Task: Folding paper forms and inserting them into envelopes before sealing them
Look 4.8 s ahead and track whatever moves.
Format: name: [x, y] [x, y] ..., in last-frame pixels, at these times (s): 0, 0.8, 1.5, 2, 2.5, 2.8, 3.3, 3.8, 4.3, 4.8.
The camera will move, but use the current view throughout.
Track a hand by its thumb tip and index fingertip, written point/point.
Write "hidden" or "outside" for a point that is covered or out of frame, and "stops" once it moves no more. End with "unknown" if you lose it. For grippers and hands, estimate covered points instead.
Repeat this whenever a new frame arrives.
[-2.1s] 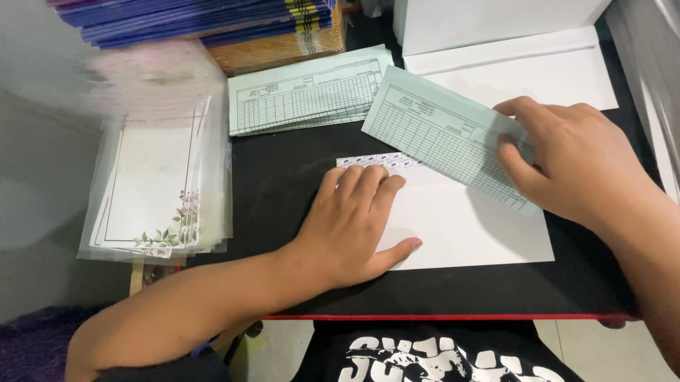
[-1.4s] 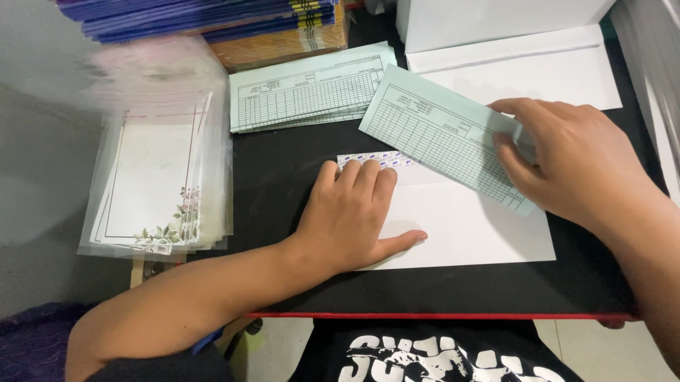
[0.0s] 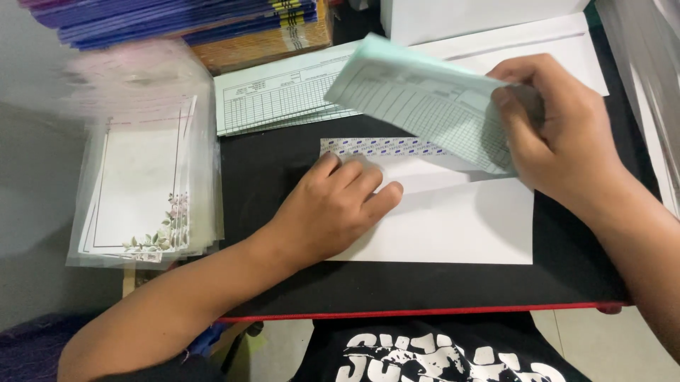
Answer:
folded green paper form: [438, 106] [429, 133] [428, 148] [417, 137] [401, 132] [405, 96] [422, 119] [423, 125] hidden hidden
white envelope: [427, 207] [424, 204] [421, 212] [410, 196] [402, 169] [425, 127] [429, 137] [436, 136] [412, 118] [424, 150]
left hand: [374, 182]/[386, 187] [361, 156]/[378, 165] [373, 156]/[369, 161] [367, 148]/[362, 151] [354, 154]/[348, 133] [353, 142]/[333, 83] [353, 146]/[346, 95] [355, 150]/[341, 105] [308, 107]/[303, 75] [290, 115]/[317, 108]
right hand: [508, 99]/[495, 87] [498, 116]/[480, 107] [480, 146]/[450, 124] [467, 153]/[445, 116] [500, 134]/[479, 129] [512, 122]/[496, 116] [512, 123]/[490, 112] [487, 152]/[490, 130] [504, 110]/[507, 53] [569, 114]/[536, 106]

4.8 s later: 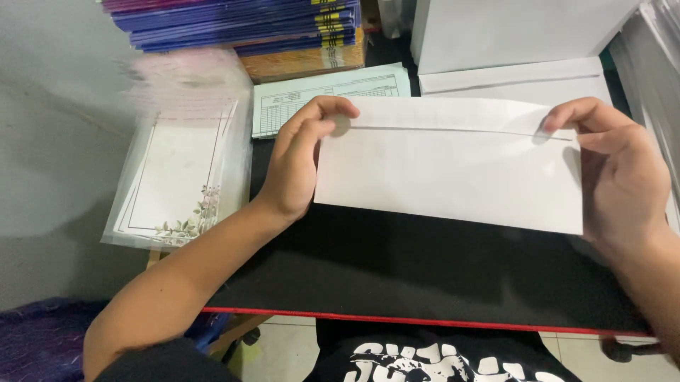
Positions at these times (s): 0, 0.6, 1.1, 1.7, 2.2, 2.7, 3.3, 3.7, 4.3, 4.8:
white envelope: [448, 164] [446, 186] [541, 97] [522, 122] [545, 108] [546, 101] [544, 103] [530, 101] [525, 102] [531, 102]
left hand: [330, 122]/[354, 118] [369, 148]/[386, 134] [411, 205]/[422, 173] [410, 210]/[422, 188] [411, 212]/[422, 191] [412, 212]/[422, 192] [419, 216]/[425, 170] [427, 226]/[433, 162] [431, 231]/[437, 156] [346, 128]/[368, 96]
right hand: [587, 143]/[555, 134] [445, 255]/[438, 160] [567, 138]/[544, 102] [550, 147]/[530, 132] [573, 123]/[568, 103] [562, 137]/[556, 108] [552, 162]/[534, 110] [537, 156]/[532, 102] [529, 168]/[527, 110] [467, 215]/[450, 190]

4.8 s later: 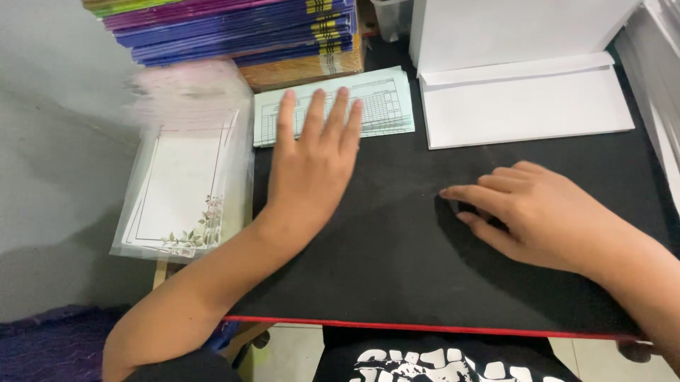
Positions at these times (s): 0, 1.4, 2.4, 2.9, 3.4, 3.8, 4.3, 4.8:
white envelope: hidden hidden hidden hidden [572, 9] [414, 204] stops
left hand: [343, 135]/[363, 104] [406, 228]/[412, 200] [470, 54]/[471, 20] unknown
right hand: [465, 218]/[447, 193] [453, 235]/[436, 212] [451, 226]/[444, 211] [454, 225]/[445, 213] [460, 219]/[451, 207] [461, 230]/[464, 228] [455, 214]/[443, 182] [459, 209]/[446, 179]

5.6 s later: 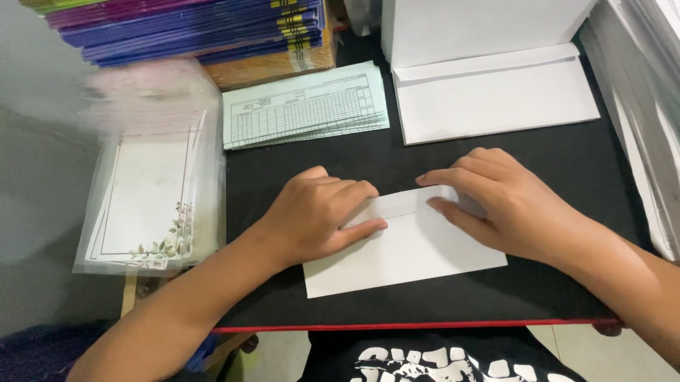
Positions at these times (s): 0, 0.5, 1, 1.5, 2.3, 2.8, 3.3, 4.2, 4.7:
left hand: [384, 225]/[367, 203] [374, 219]/[356, 201] [355, 206]/[345, 212] [352, 202]/[337, 221] [340, 171]/[332, 165] [397, 287]/[366, 222] [394, 290]/[377, 223] [400, 267]/[369, 216] [332, 165]/[299, 115]
right hand: [436, 209]/[422, 182] [430, 228]/[418, 177] [442, 220]/[421, 195] [434, 226]/[423, 196] [429, 222]/[429, 209] [425, 253]/[427, 199] [418, 262]/[432, 220] [416, 251]/[431, 219] [417, 246]/[419, 213]

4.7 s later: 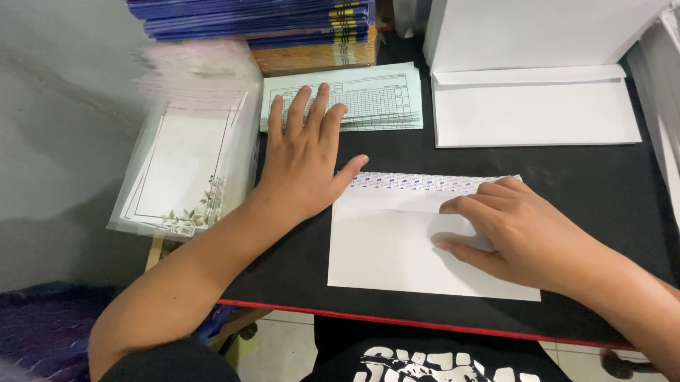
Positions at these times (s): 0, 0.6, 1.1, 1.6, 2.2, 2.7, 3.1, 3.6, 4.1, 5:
folded green paper form: [340, 100] [343, 107] [356, 133] [395, 134] [373, 105] [432, 128] [444, 131] [447, 141] [458, 145] [450, 171]
left hand: [364, 159]/[339, 107] [307, 121]/[332, 114] [329, 118]/[357, 121] [345, 123]/[354, 123] [365, 145]/[368, 132] [364, 143]/[362, 125] [366, 141]/[352, 113] [374, 164]/[321, 117] [425, 268]/[394, 198] [427, 264]/[378, 215]
right hand: [441, 247]/[446, 216] [445, 249]/[445, 215] [446, 250]/[444, 217] [446, 245]/[443, 170] [462, 231]/[455, 185] [511, 163]/[516, 146] [528, 168]/[576, 125] [534, 138]/[529, 127] [528, 136]/[530, 120] [506, 174]/[502, 125]

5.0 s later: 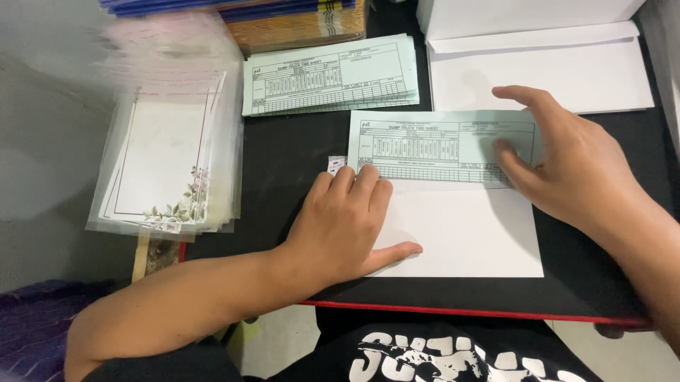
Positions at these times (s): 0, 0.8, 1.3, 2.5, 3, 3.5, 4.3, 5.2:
white envelope: [431, 218] [432, 218] [422, 211] [423, 193] [426, 198] [424, 202] [431, 220] [442, 231]
folded green paper form: [444, 149] [438, 149] [438, 152] [422, 128] [423, 132] [424, 161] [429, 180] [431, 193]
left hand: [423, 249]/[369, 201] [423, 245]/[377, 192] [394, 192]/[373, 185] [401, 186]/[379, 185] [401, 186]/[378, 178] [397, 179]/[380, 179] [406, 203]/[385, 195] [409, 207]/[391, 200]
right hand: [504, 150]/[500, 96] [490, 155]/[483, 111] [522, 134]/[495, 111] [518, 115]/[521, 109] [523, 123]/[522, 85] [489, 155]/[486, 142] [472, 187]/[456, 152] [476, 199]/[441, 178]

